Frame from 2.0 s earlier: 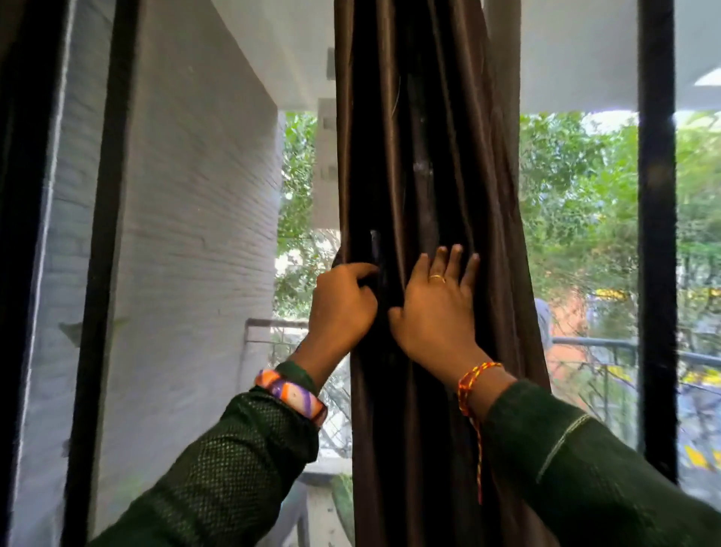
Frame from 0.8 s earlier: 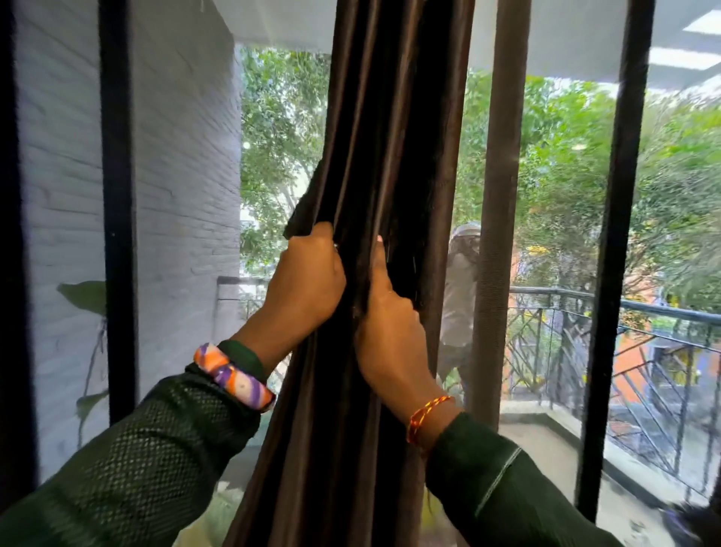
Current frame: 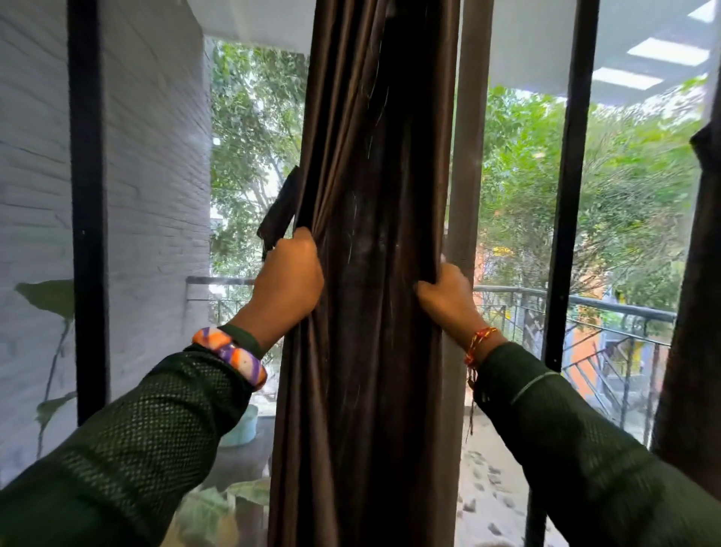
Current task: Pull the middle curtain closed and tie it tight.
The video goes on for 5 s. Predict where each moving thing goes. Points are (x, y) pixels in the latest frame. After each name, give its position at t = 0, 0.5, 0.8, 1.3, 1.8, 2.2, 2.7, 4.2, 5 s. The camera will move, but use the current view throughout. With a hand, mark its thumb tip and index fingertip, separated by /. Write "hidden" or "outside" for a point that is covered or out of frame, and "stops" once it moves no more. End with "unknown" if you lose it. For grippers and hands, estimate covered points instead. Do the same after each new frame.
dark brown curtain: (372, 271) (392, 276) (389, 275) (379, 254) (401, 210) (398, 186) (402, 174) (465, 209) (461, 192)
dark brown curtain tie strap: (279, 212) (279, 212) (279, 212) (279, 212) (367, 197) (350, 219) (368, 198) (498, 139) (441, 139)
left hand: (302, 246)/(300, 241) (375, 235)/(373, 255) (378, 259)/(367, 258) (359, 263)/(348, 226) (358, 196)/(353, 211) (376, 170)/(357, 148) (407, 171)/(397, 176) (438, 173)/(415, 169) (457, 177)/(464, 143)
right hand: (416, 287)/(418, 273) (376, 323)/(395, 243) (371, 381)/(380, 300) (368, 230)/(366, 231) (413, 219)/(397, 217) (406, 214)/(391, 207) (358, 212)/(360, 194) (530, 140)/(516, 135) (471, 138)/(467, 120)

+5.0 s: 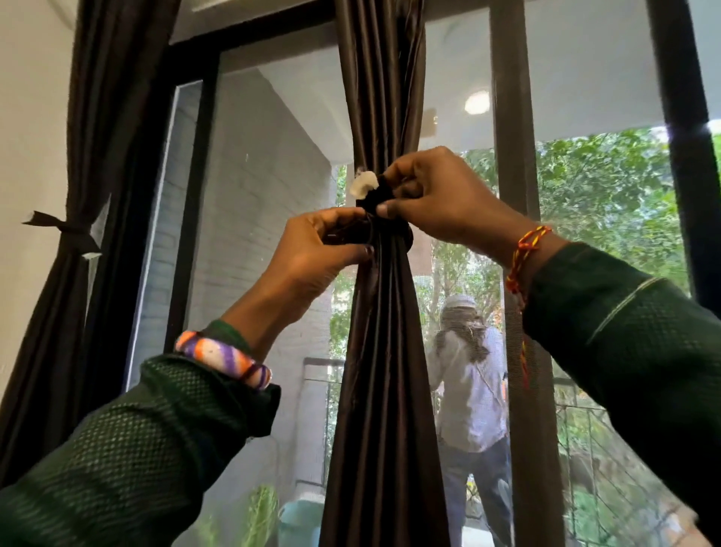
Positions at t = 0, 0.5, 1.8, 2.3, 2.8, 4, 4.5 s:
dark brown curtain: (383, 271) (378, 269) (363, 263) (342, 251) (338, 272) (353, 259) (344, 248)
dark brown curtain tie strap: (381, 214) (393, 207) (369, 195) (361, 194) (327, 229) (352, 249) (346, 253)
left hand: (364, 254)/(373, 216) (402, 204)/(408, 186) (378, 218)/(368, 186) (349, 185)/(340, 170) (351, 221)/(340, 228) (313, 220)/(311, 218) (359, 297)/(356, 298)
right hand: (376, 210)/(374, 191) (384, 192)/(398, 180) (370, 159)/(373, 185) (351, 157)/(359, 170) (319, 248)/(345, 239) (368, 267)/(366, 261) (384, 289)/(375, 299)

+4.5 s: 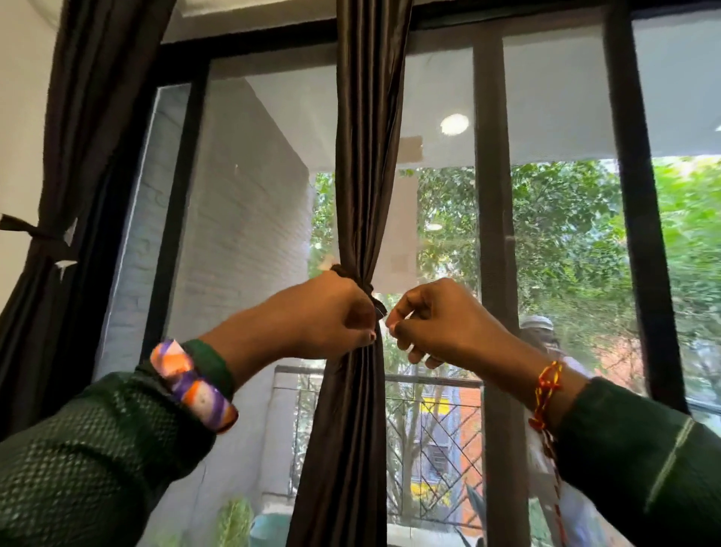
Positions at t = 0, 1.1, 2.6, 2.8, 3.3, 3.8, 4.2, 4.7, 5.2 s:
dark brown curtain: (358, 282) outside stops
left hand: (373, 329)/(368, 329) outside outside outside (682, 201)/(653, 202) outside outside (675, 90)/(688, 36) (706, 108)/outside
right hand: (395, 322)/(388, 332) outside outside outside outside outside outside outside outside

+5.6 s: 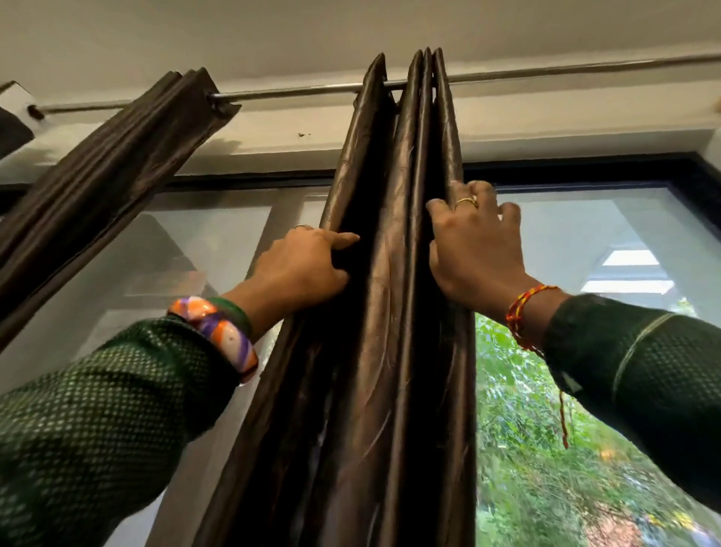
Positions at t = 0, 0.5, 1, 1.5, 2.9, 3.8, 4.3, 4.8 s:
dark brown curtain: (389, 305) (406, 353) (526, 490) outside outside outside outside outside
left hand: (345, 268)/(359, 226) (350, 377)/(356, 331) outside/(391, 496) outside outside outside outside outside/(455, 544)
right hand: (439, 237)/(435, 205) (403, 419)/(403, 345) outside/(555, 437) outside outside outside unknown

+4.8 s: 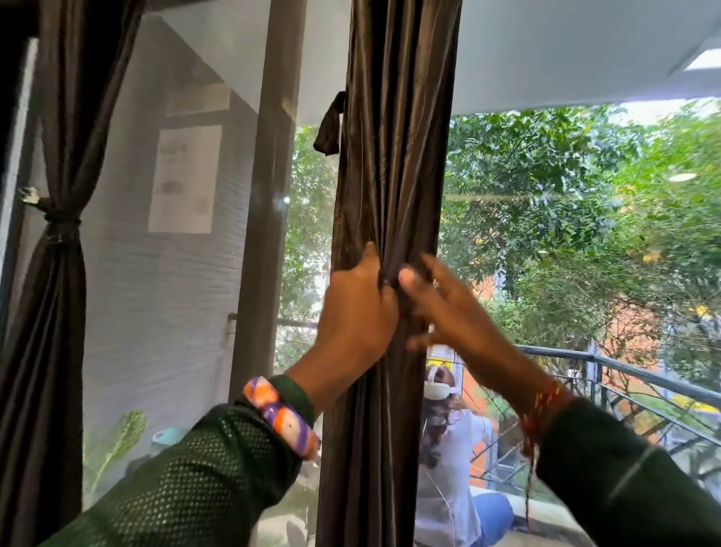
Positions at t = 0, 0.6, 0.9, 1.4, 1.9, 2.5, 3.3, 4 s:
dark brown curtain: (385, 271) (433, 212) (564, 173) outside (617, 70) (603, 101) (626, 125) (636, 109)
left hand: (387, 269)/(374, 239) (446, 215)/(435, 224) (499, 168)/(474, 162) outside (687, 67)/(606, 50) (587, 39)/(577, 67) (551, 120)/(542, 124) outside/(631, 68)
right hand: (395, 273)/(407, 253) (453, 216)/(443, 217) (598, 206)/(589, 205) outside (624, 209)/(671, 116) (621, 133)/(677, 48) (683, 158)/(672, 112) (605, 179)/(627, 97)

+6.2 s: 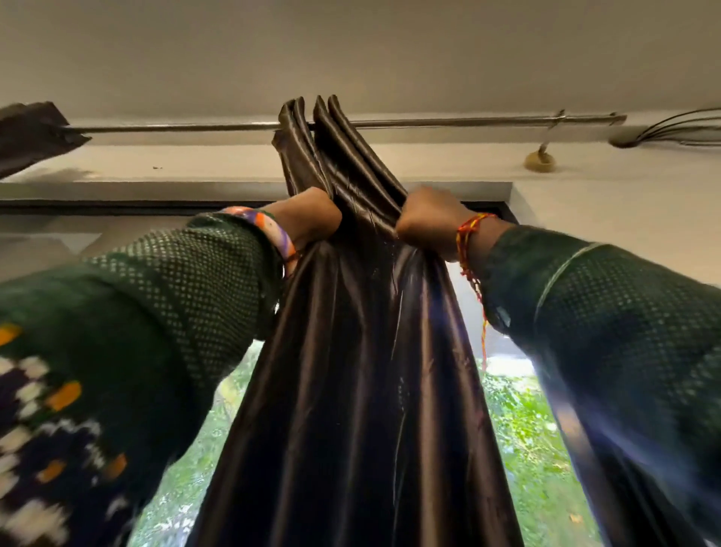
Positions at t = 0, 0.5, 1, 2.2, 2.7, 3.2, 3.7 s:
dark brown curtain: hidden hidden (710, 290) (452, 404) outside outside hidden

